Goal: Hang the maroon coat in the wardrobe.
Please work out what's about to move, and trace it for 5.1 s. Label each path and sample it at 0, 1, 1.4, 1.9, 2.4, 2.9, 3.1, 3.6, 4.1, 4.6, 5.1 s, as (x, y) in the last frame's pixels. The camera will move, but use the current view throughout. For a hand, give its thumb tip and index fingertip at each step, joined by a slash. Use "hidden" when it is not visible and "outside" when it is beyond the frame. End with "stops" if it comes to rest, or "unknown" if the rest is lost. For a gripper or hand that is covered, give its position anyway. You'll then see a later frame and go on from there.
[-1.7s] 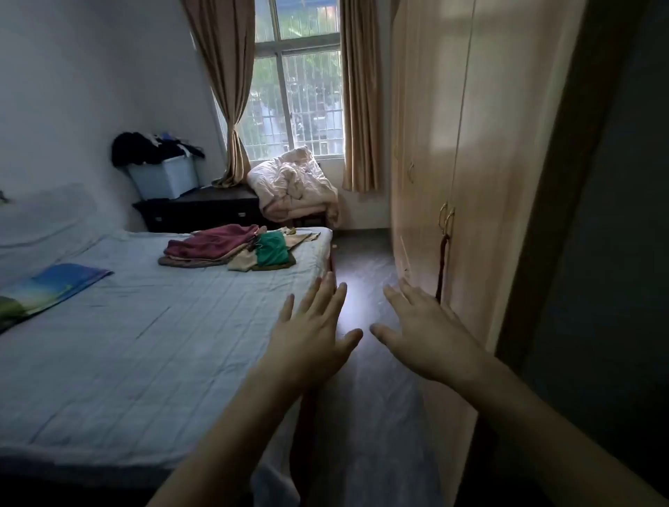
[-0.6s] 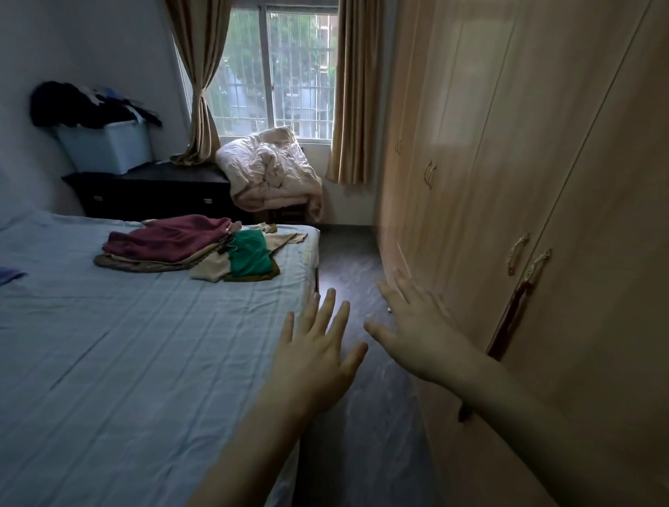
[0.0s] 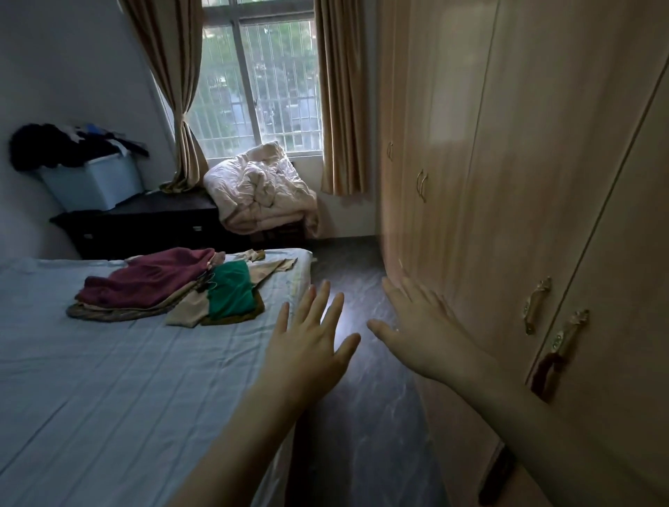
left hand: (358, 328)/(340, 281) (328, 220)/(320, 199) (320, 204)/(311, 188) (338, 174)/(329, 162) (338, 168)/(330, 159) (322, 153)/(316, 145) (321, 154)/(316, 146) (327, 148)/(322, 142) (321, 143)/(316, 138) (298, 140)/(292, 135) (264, 148)/(254, 143)
right hand: (369, 315)/(384, 271) (337, 209)/(348, 188) (336, 196)/(348, 182) (353, 166)/(362, 155) (350, 162)/(355, 152) (330, 147)/(332, 140) (330, 148)/(333, 142) (336, 143)/(337, 137) (329, 140)/(328, 135) (302, 138)/(299, 133) (267, 146)/(259, 143)

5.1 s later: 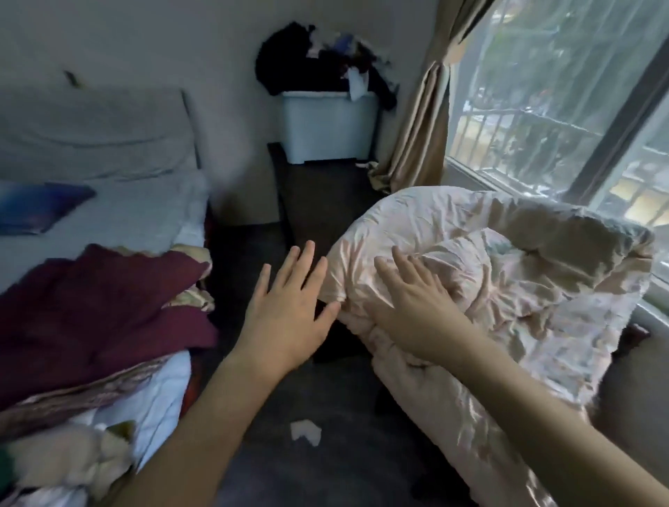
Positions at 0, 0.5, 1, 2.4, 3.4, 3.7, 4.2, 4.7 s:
maroon coat on teal hanger: (94, 319) (94, 319) (94, 319) (94, 319) (63, 353) (53, 339) (50, 322) (3, 369)
left hand: (338, 294)/(323, 246) (231, 271)/(201, 241) (118, 306)/(51, 298) outside (36, 383)/outside (29, 355)/(2, 381) outside outside
right hand: (361, 297)/(376, 250) (254, 246)/(245, 208) (136, 276)/(104, 241) outside outside outside outside outside

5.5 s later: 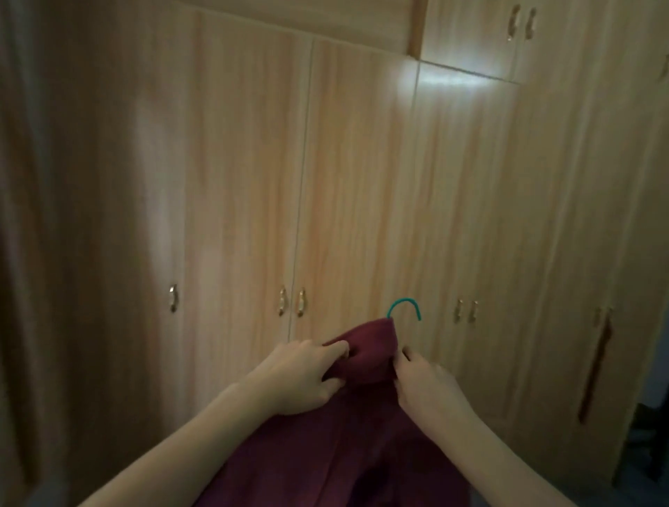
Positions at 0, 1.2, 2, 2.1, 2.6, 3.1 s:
maroon coat on teal hanger: (350, 444) (301, 313) (281, 299) (275, 301) (258, 319) (295, 346)
right wooden wardrobe door: (353, 220) (353, 220) (330, 239) (330, 240) (344, 246) (372, 270)
left hand: (345, 379)/(346, 359) (280, 303)/(278, 295) (260, 304)/(259, 300) (254, 306)/(253, 302) (238, 312)/(237, 308) (279, 336)/(273, 329)
right hand: (397, 373)/(389, 356) (302, 295)/(296, 287) (292, 296)/(297, 303) (295, 299)/(299, 304) (304, 316)/(305, 315) (354, 339)/(354, 339)

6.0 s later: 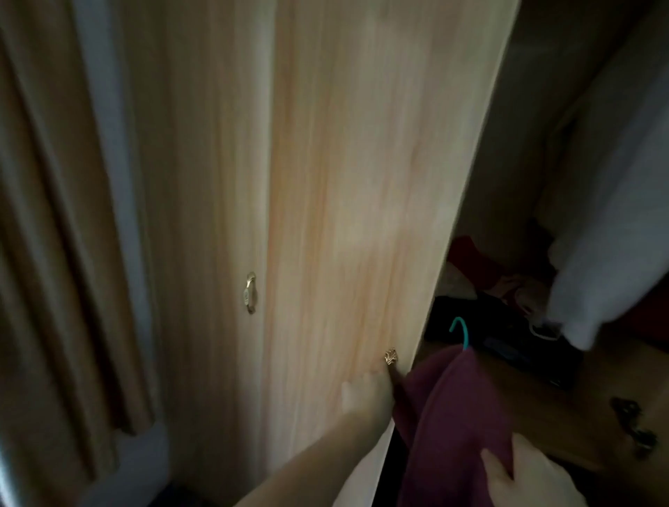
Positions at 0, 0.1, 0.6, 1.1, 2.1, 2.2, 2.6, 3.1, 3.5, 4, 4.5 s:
maroon coat on teal hanger: hidden hidden (331, 505) outside (438, 418) (473, 385) (575, 233) (613, 166) outside outside outside
left wooden wardrobe door: hidden hidden (267, 239) (156, 264) (132, 103) (132, 103) (132, 103) hidden hidden hidden hidden

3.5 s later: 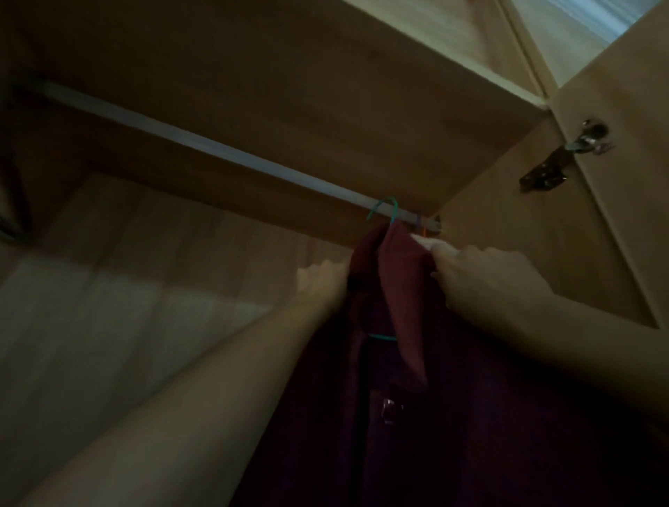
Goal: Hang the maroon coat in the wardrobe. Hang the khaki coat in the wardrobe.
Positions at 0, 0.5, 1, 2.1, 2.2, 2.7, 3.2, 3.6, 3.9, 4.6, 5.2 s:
maroon coat on teal hanger: (418, 387) (443, 354) (437, 380) (413, 440) stops
left hand: (345, 277)/(347, 266) (381, 287)/(367, 253) (377, 324)/(366, 298) outside outside unknown
right hand: (434, 255)/(424, 243) (428, 232)/(433, 240) (423, 258)/(424, 258) outside/(454, 472) outside unknown

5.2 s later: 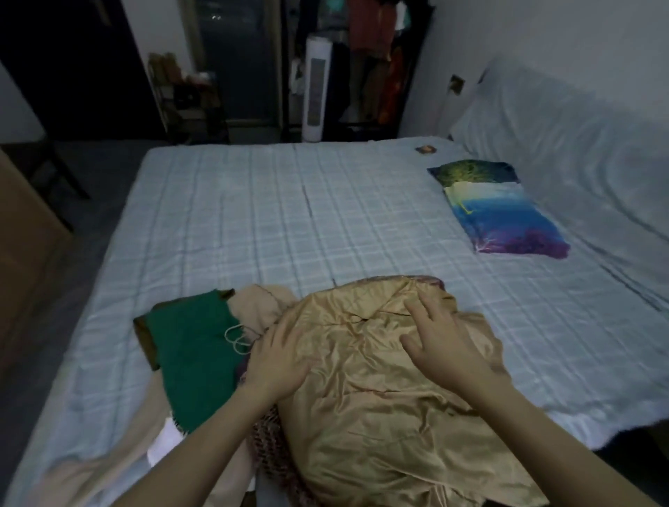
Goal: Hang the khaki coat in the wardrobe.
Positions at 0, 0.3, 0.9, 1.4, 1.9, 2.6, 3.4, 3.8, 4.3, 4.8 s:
khaki coat on pink hanger: (397, 402) (397, 402) (397, 402) (365, 381) (377, 363) (372, 387) outside hidden hidden hidden
left hand: (315, 355)/(302, 318) (297, 355)/(278, 327) (309, 389)/(281, 395) (310, 404)/(303, 402) (330, 390)/(324, 375) (413, 486)/(403, 492) unknown
right hand: (402, 334)/(407, 300) (367, 312)/(362, 283) (334, 341)/(314, 326) (315, 365)/(301, 352) (340, 348)/(329, 338) (363, 308)/(348, 304) unknown

